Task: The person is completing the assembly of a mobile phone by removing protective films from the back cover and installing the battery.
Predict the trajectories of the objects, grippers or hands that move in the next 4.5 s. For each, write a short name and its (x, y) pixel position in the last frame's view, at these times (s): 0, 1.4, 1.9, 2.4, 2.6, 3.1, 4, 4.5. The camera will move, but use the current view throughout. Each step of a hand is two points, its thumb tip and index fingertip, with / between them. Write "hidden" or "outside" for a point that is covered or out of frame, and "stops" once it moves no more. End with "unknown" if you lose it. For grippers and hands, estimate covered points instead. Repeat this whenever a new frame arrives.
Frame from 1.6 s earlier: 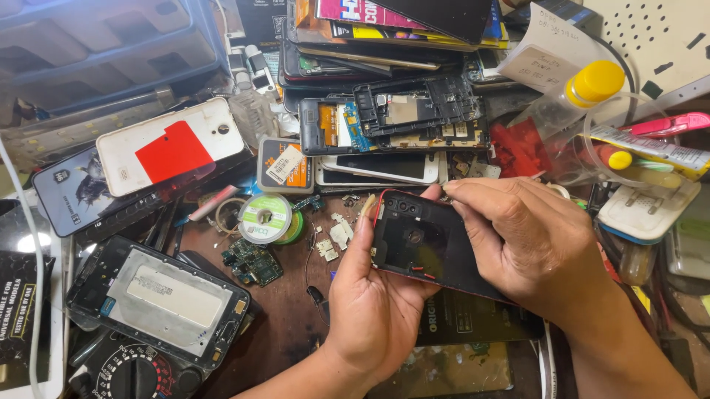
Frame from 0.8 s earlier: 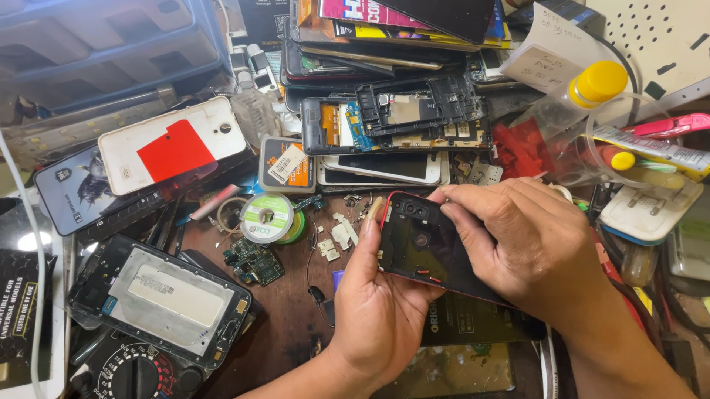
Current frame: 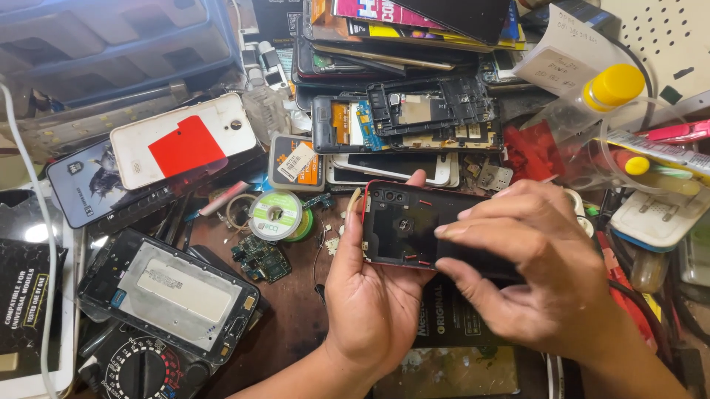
right hand: (440, 261)/(459, 234) (430, 276)/(427, 261) (431, 276)/(428, 264) (420, 279)/(434, 250) (442, 267)/(461, 236) (441, 263)/(444, 237) (450, 260)/(458, 239) (439, 272)/(439, 258)

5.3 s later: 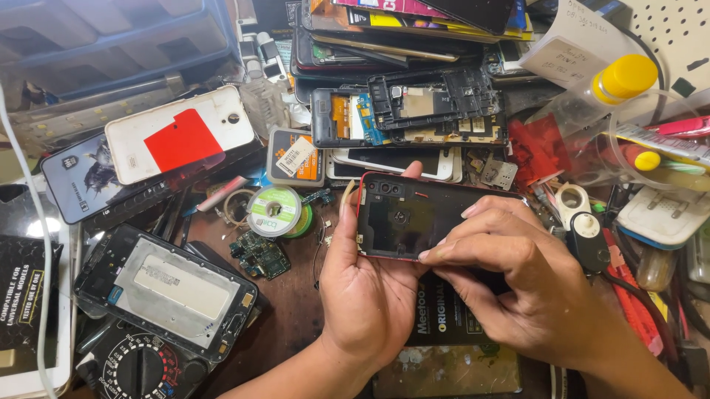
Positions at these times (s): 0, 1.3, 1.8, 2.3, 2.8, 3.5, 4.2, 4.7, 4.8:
black phone back cover with red rim: (438, 222) (443, 225) (458, 241) (460, 245) stops
tiny red side button: (422, 195) (427, 198) (447, 212) (449, 216) hidden hidden hidden hidden hidden
left hand: (347, 205)/(381, 179) (351, 208)/(389, 181) (370, 215)/(419, 188) (376, 219)/(425, 189) (381, 223)/(422, 194) (376, 219)/(443, 194) (383, 222)/(423, 197) (379, 219)/(425, 189) (378, 217)/(430, 190)
right hand: (438, 267)/(451, 252) (439, 274)/(453, 229) (468, 222)/(499, 187) (465, 217)/(491, 188) (465, 221)/(476, 196) (474, 208)/(496, 192) (474, 203)/(486, 189) (472, 202)/(491, 178) (472, 202)/(492, 174)

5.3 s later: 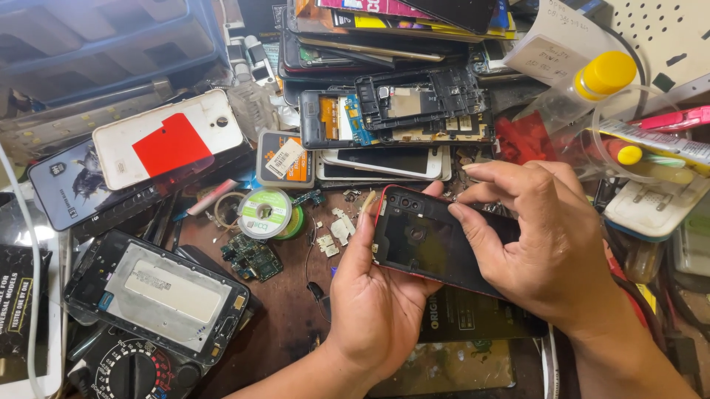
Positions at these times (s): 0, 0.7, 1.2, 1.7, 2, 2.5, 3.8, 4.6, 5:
black phone back cover with red rim: (448, 244) (452, 247) (448, 237) (447, 242) (447, 242) (448, 239) (435, 237) (435, 239) (435, 231)
left hand: (366, 215)/(410, 187) (369, 215)/(425, 191) (348, 206)/(395, 183) (354, 200)/(403, 182) (356, 203)/(403, 186) (345, 199)/(398, 185) (328, 185)/(393, 175) (341, 194)/(391, 174) (342, 203)/(383, 179)
right hand: (456, 202)/(481, 169) (456, 202)/(471, 177) (482, 196)/(512, 158) (474, 217)/(472, 182) (470, 223)/(474, 185) (497, 192)/(526, 162) (483, 220)/(480, 183) (482, 221)/(476, 185) (429, 284)/(427, 236)

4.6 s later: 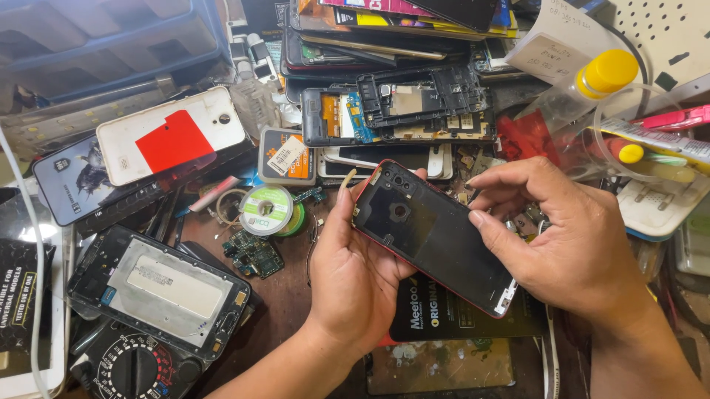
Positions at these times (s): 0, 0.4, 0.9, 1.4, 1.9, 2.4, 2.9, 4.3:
black phone back cover with red rim: (437, 237) (437, 229) (438, 230) (442, 229) (456, 248) (450, 243) (445, 241) (454, 249)
tiny red side button: hidden hidden hidden hidden hidden (447, 205) hidden (443, 223)
left hand: (344, 191)/(393, 172) (344, 200)/(385, 177) (348, 199)/(396, 179) (347, 202)/(391, 172) (367, 201)/(420, 183) (363, 203)/(410, 180) (360, 204)/(413, 181) (382, 201)/(390, 181)
right hand: (484, 220)/(478, 183) (431, 281)/(429, 233) (422, 284)/(414, 239) (477, 207)/(484, 177) (474, 204)/(481, 174) (473, 210)/(488, 179) (451, 203)/(461, 187) (464, 210)/(468, 208)

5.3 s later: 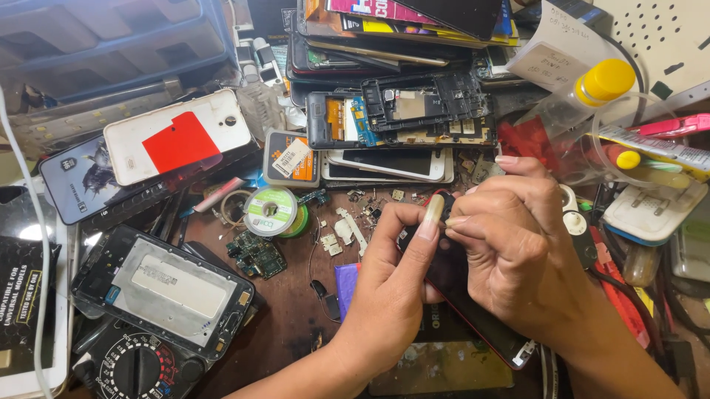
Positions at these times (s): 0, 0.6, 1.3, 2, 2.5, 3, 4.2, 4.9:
black phone back cover with red rim: (466, 279) (463, 277) (463, 277) (466, 277) (467, 278) (461, 252) (457, 198) (428, 197)
tiny red side button: hidden (445, 225) (443, 228) (442, 227) (442, 228) (478, 213) (499, 172) (449, 172)
left hand: (431, 222)/(435, 235) (428, 220)/(435, 235) (428, 220)/(433, 235) (429, 221)/(432, 236) (430, 222)/(429, 235) (363, 215)/(413, 215) (206, 201)/(282, 173) (339, 198)/(389, 207)
right hand: (460, 226)/(474, 229) (455, 226)/(472, 214) (455, 230)/(482, 215) (447, 231)/(460, 222) (451, 229)/(476, 209) (487, 212)/(532, 186) (505, 170)/(517, 165) (462, 174)/(472, 160)

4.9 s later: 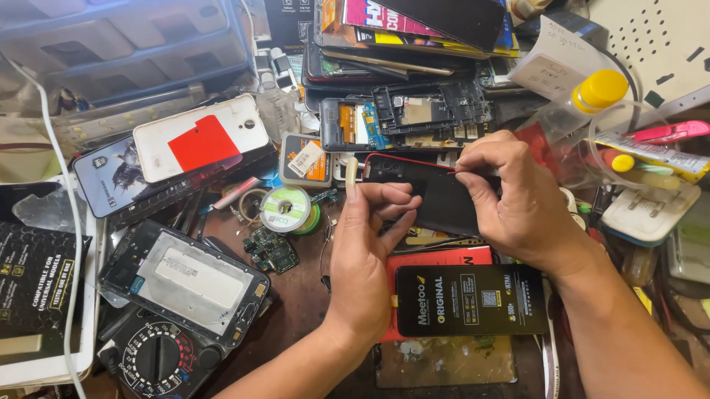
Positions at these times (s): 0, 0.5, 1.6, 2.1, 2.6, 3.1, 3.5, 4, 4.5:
phone body with black Meetoo screen film: (470, 299) (470, 299) (470, 299) (470, 299) (462, 299) (453, 310) (449, 316) (439, 290) (438, 304)
left hand: (349, 195)/(396, 204) (348, 194)/(398, 210) (358, 200)/(403, 206) (443, 319)/(421, 261) (439, 332)/(419, 271) (430, 338)/(421, 275) (437, 337)/(417, 281) (410, 296)/(402, 281) (407, 304)/(412, 295)
right hand: (464, 174)/(474, 161) (467, 175)/(477, 163) (488, 192)/(496, 185) (513, 239)/(539, 221) (492, 249)/(510, 227) (471, 267)/(467, 250) (485, 261)/(490, 252) (480, 279)/(490, 279) (466, 306)/(490, 289)

